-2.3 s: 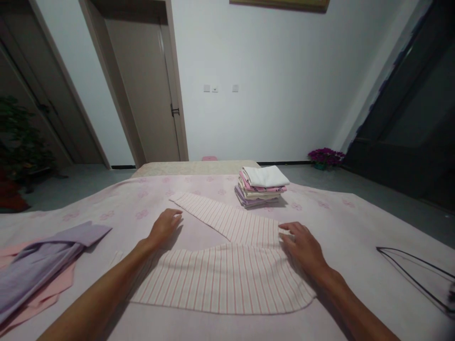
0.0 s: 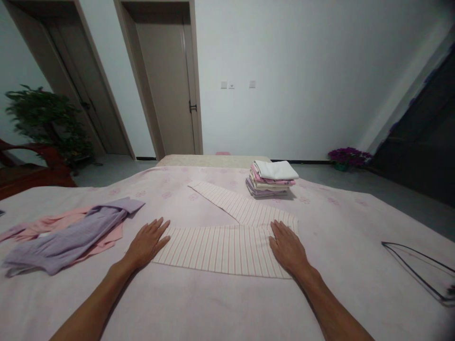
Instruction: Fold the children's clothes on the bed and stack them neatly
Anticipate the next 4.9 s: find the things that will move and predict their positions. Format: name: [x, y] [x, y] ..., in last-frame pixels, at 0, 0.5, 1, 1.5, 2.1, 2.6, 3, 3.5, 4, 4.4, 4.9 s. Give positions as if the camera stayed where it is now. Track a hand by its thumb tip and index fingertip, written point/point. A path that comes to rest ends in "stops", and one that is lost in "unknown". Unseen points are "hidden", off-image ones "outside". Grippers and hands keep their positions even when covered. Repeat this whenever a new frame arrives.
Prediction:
left hand: [167, 238]/[169, 223] [165, 238]/[168, 224] [164, 239]/[167, 224] [163, 238]/[165, 225] [171, 244]/[175, 228] [172, 235]/[175, 221] [237, 212]/[237, 201] [238, 203]/[236, 195] [207, 189]/[203, 185] [192, 186]/[191, 184] [192, 188]/[192, 188]
right hand: [274, 237]/[272, 225] [280, 238]/[283, 225] [299, 236]/[298, 225] [298, 234]/[297, 226] [276, 229]/[274, 218] [269, 219]/[273, 210] stops

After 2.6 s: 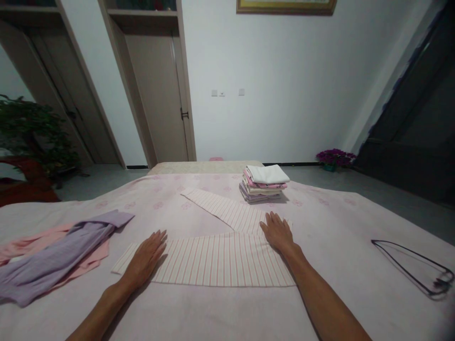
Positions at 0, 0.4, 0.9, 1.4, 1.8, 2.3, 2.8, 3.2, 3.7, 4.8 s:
pink-striped white children's pants: [229, 242] [229, 242] [229, 242] [229, 242] [233, 243] [231, 242] [225, 248] [216, 252] [209, 256] [217, 259]
left hand: [163, 248]/[167, 233] [231, 219]/[231, 208] [233, 209]/[230, 201] [200, 197]/[197, 192] [185, 194]/[184, 192] [185, 196]/[184, 196] [167, 205]/[167, 202] [145, 224]/[144, 221] [130, 243]/[130, 236] [132, 254]/[120, 254]
right hand: [263, 224]/[268, 215] [264, 225]/[267, 215] [264, 225]/[267, 215] [264, 225]/[267, 215] [264, 225]/[267, 216] [266, 223]/[268, 215] [282, 217]/[279, 216] [288, 235]/[284, 235] [290, 266]/[286, 268] [289, 249]/[289, 247]

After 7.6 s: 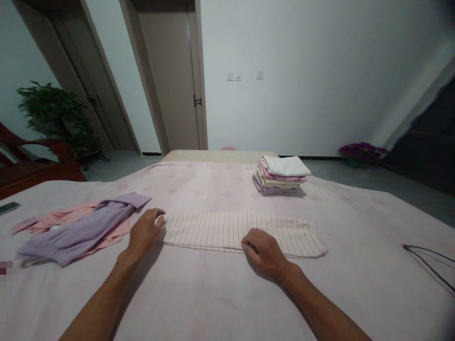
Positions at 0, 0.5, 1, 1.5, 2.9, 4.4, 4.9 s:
pink-striped white children's pants: [233, 232] [236, 232] [235, 232] [234, 233] [237, 233] [248, 235] [229, 227]
left hand: [163, 219]/[165, 216] [190, 228]/[192, 220] [185, 228]/[188, 222] [186, 230]/[187, 225] [226, 220]/[224, 226] [253, 210]/[250, 210] [269, 239]/[271, 225]
right hand: [250, 245]/[247, 248] [272, 250]/[266, 253] [275, 249]/[270, 252] [287, 258]/[278, 260] [295, 227]/[288, 223] [287, 229]/[291, 216] [280, 232]/[280, 218]

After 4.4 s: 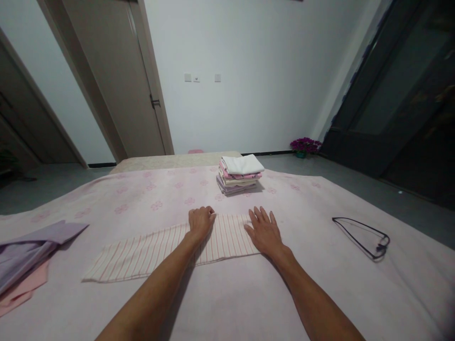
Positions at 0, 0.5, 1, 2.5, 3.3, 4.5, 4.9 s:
pink-striped white children's pants: [209, 242] [187, 238] [187, 238] [196, 243] [195, 243] stops
left hand: [214, 213]/[212, 214] [230, 241]/[232, 225] [216, 273]/[220, 246] [134, 270]/[137, 272] [124, 277]/[132, 276] [137, 278]/[143, 276] [138, 278]/[141, 278]
right hand: [247, 225]/[250, 212] [240, 230]/[241, 216] [244, 227]/[246, 213] [245, 226]/[246, 214] [245, 225]/[246, 214] [215, 256]/[217, 263] [216, 261]/[217, 266]

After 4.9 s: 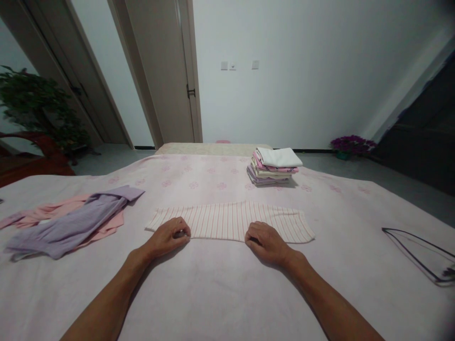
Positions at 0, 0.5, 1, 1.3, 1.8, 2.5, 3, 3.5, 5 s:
pink-striped white children's pants: [230, 222] [229, 222] [229, 222] [229, 222] [229, 222] [230, 221] [230, 222] [247, 222] [250, 221]
left hand: [185, 237]/[188, 238] [202, 224]/[201, 226] [220, 228]/[223, 213] [219, 229]/[222, 213] [205, 222]/[203, 207] [160, 213]/[160, 210] [158, 217]/[150, 224] [201, 224]/[200, 219] [204, 238]/[202, 235]
right hand: [249, 240]/[250, 244] [253, 241]/[244, 241] [259, 225]/[259, 209] [278, 222]/[283, 211] [271, 222]/[274, 210] [271, 222]/[274, 210] [271, 222]/[274, 210] [272, 222]/[273, 212] [217, 237]/[211, 230]

